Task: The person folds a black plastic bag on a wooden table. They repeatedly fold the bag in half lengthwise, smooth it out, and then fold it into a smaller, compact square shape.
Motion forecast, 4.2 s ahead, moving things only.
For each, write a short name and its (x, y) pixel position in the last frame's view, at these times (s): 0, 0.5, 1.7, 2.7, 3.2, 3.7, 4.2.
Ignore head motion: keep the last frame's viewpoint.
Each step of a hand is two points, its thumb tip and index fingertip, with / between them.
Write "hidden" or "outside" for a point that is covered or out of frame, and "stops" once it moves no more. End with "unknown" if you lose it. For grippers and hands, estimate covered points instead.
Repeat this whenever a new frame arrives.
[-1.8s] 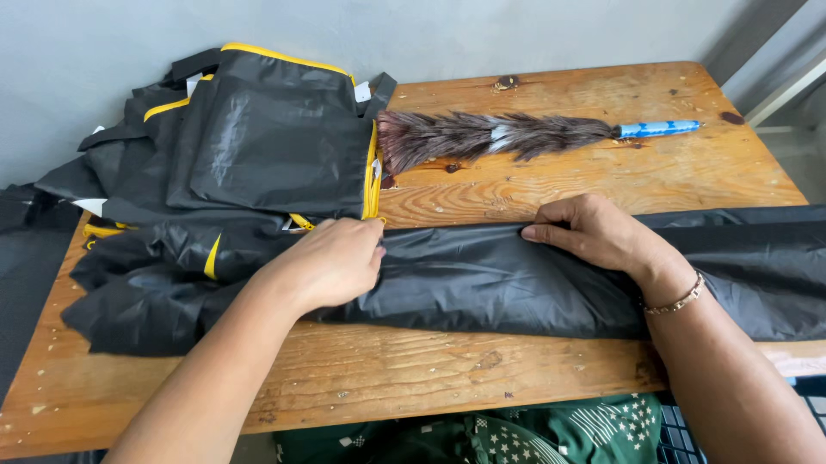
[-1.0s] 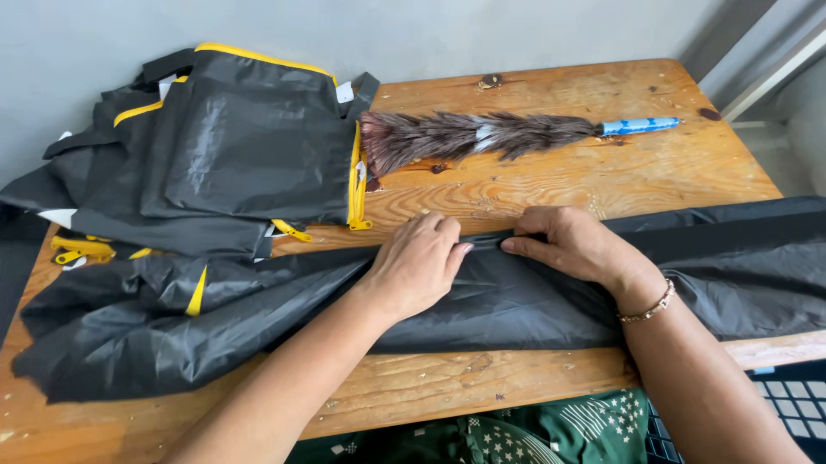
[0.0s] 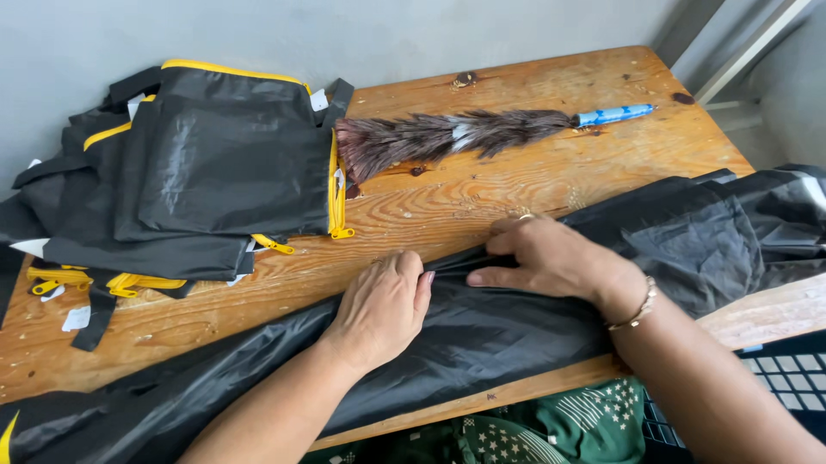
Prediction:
large black plastic bag: (452, 335) (421, 337) (440, 341) (428, 347) (433, 349) (449, 357) (444, 366)
left hand: (430, 276)/(415, 279) (386, 284)/(381, 281) (475, 254)/(462, 259) (463, 254)/(464, 255) (499, 266)/(466, 255) (498, 317)/(489, 282) (524, 328)/(486, 303)
right hand: (472, 282)/(501, 272) (525, 221)/(561, 239) (532, 207)/(553, 213) (463, 326)/(468, 249) (542, 263)/(542, 251) (559, 292)/(568, 312) (522, 255)/(548, 276)

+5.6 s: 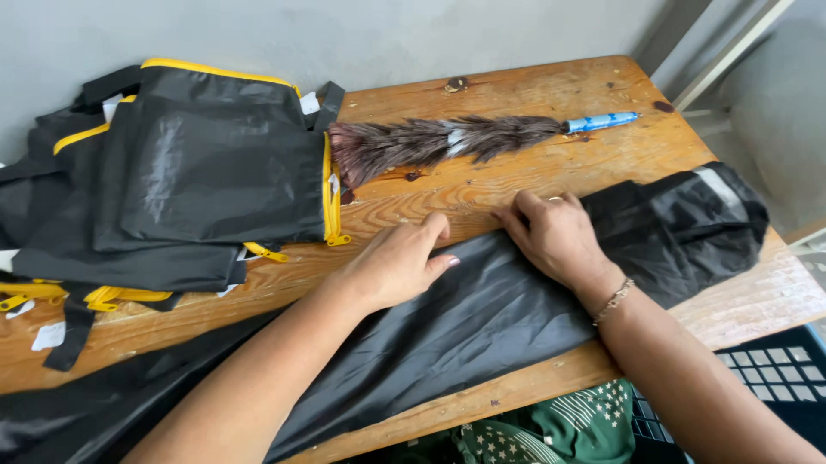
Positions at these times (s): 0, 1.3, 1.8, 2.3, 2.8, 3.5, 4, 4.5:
large black plastic bag: (413, 338) (439, 339) (421, 347) (411, 346) (395, 344) (392, 326) (414, 322) (432, 320)
left hand: (451, 257)/(442, 239) (416, 286)/(404, 289) (411, 299)/(394, 298) (367, 306)/(354, 307) (356, 305)/(371, 280) (370, 291)/(368, 275) (354, 290)/(369, 285) (370, 283)/(379, 269)
right hand: (501, 217)/(522, 220) (481, 312)/(479, 251) (440, 362)/(436, 284) (438, 362)/(436, 285) (449, 369)/(404, 342) (385, 411)/(383, 340) (384, 411)/(387, 345) (397, 381)/(379, 348)

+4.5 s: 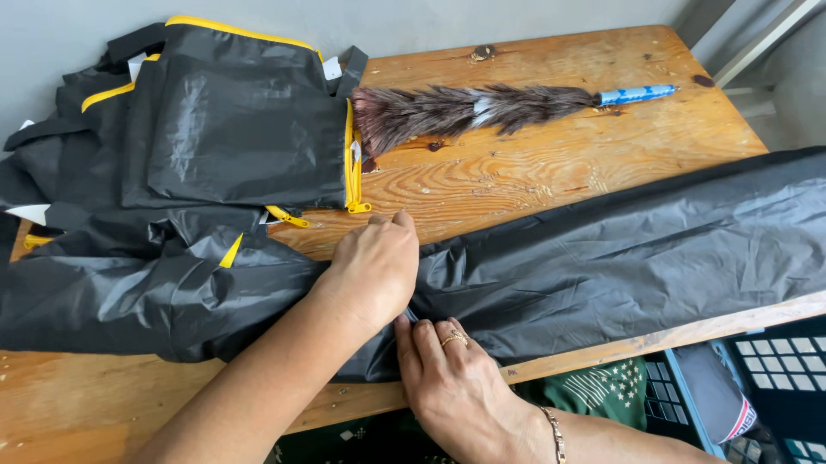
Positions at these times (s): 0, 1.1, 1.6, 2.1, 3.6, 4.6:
large black plastic bag: (452, 290) (501, 273) (494, 239) (525, 224) (593, 245) (560, 219)
left hand: (389, 252)/(399, 238) (457, 233)/(458, 225) (507, 397)/(496, 390) (460, 266)/(461, 198) (523, 304)/(504, 239) (505, 243)/(469, 206)
right hand: (417, 346)/(400, 314) (442, 345)/(452, 354) (490, 283)/(476, 276) (490, 275)/(482, 278) (405, 387)/(417, 314) (561, 264)/(531, 240)

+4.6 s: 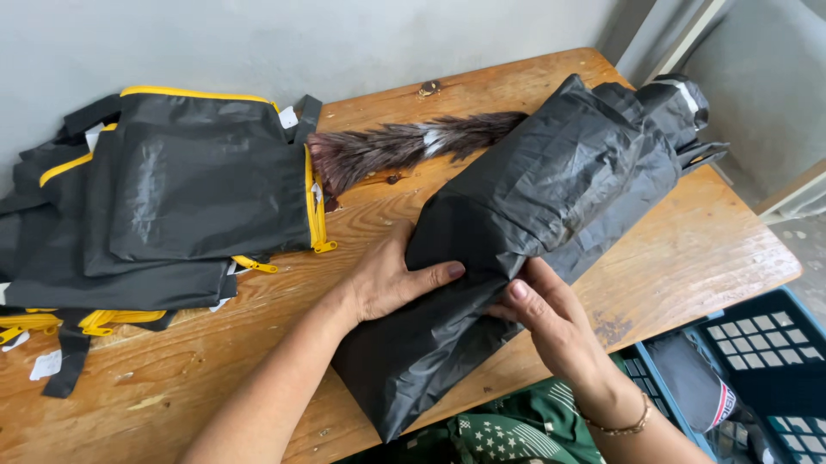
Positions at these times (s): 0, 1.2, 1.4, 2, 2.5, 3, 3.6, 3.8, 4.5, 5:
large black plastic bag: (510, 238) (497, 254) (490, 255) (492, 260) (493, 257) (486, 264) (494, 254) (495, 248) (504, 241) (512, 246)
left hand: (460, 268)/(429, 235) (455, 326)/(413, 284) (445, 322)/(403, 287) (423, 316)/(386, 258) (428, 326)/(378, 256) (429, 326)/(384, 251) (421, 305)/(398, 282) (411, 281)/(422, 243) (420, 285)/(405, 250) (431, 257)/(429, 232)
right hand: (514, 281)/(489, 261) (550, 208)/(562, 175) (513, 218)/(518, 232) (576, 184)/(572, 185) (500, 232)/(473, 177) (500, 265)/(476, 242) (608, 160)/(507, 163) (620, 193)/(530, 153) (478, 312)/(516, 325) (468, 317)/(457, 252)

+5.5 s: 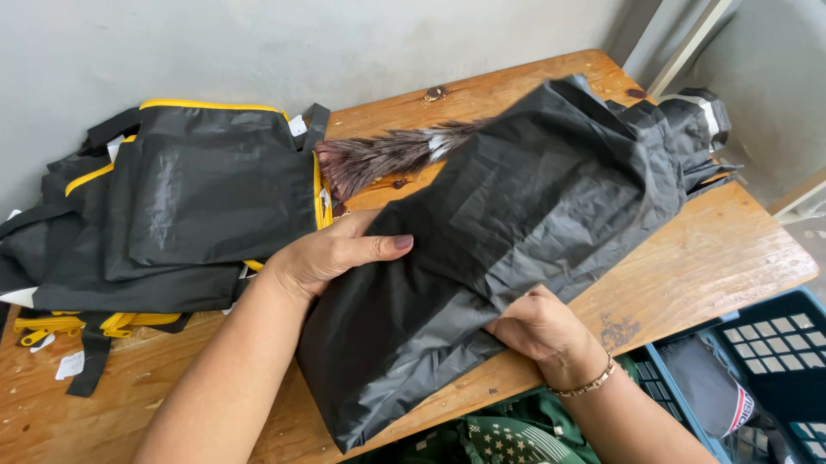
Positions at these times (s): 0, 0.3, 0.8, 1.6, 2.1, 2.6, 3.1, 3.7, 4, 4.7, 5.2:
large black plastic bag: (503, 238) (505, 244) (503, 245) (507, 251) (494, 258) (498, 259) (501, 262) (495, 249) (498, 249) (516, 250) (523, 250)
left hand: (408, 242)/(442, 219) (420, 238)/(444, 206) (455, 267)/(481, 260) (472, 297)/(455, 280) (448, 303)/(403, 242) (460, 314)/(405, 279) (454, 315)/(403, 268) (432, 411)/(383, 300) (402, 366)/(403, 304) (349, 367)/(354, 307) (458, 283)/(391, 227)
right hand: (498, 312)/(479, 290) (513, 284)/(488, 261) (536, 238)/(507, 217) (679, 200)/(602, 159) (526, 228)/(524, 213) (535, 194)/(556, 144) (424, 317)/(422, 238) (423, 273)/(419, 237) (427, 264)/(423, 236) (439, 255)/(441, 197) (438, 259)/(434, 217)

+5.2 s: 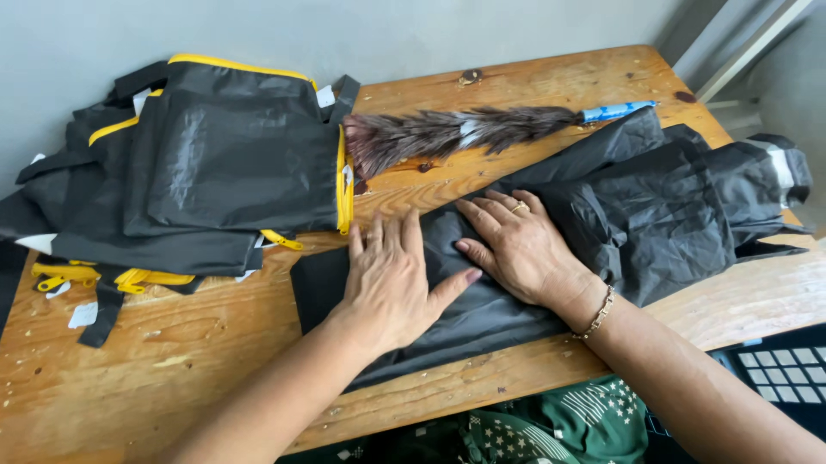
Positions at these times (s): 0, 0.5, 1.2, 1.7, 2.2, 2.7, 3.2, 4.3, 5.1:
left hand: (477, 272)/(413, 207) (449, 292)/(413, 224) (478, 294)/(409, 230) (479, 300)/(408, 227) (447, 292)/(411, 227) (475, 308)/(416, 231) (482, 305)/(417, 225) (480, 296)/(445, 224) (475, 226)/(473, 219)
right hand: (458, 245)/(458, 202) (400, 326)/(404, 242) (448, 275)/(466, 190) (530, 226)/(546, 174) (399, 316)/(397, 240) (481, 256)/(511, 197) (524, 235)/(541, 183) (515, 238)/(525, 207) (507, 227)/(542, 242)

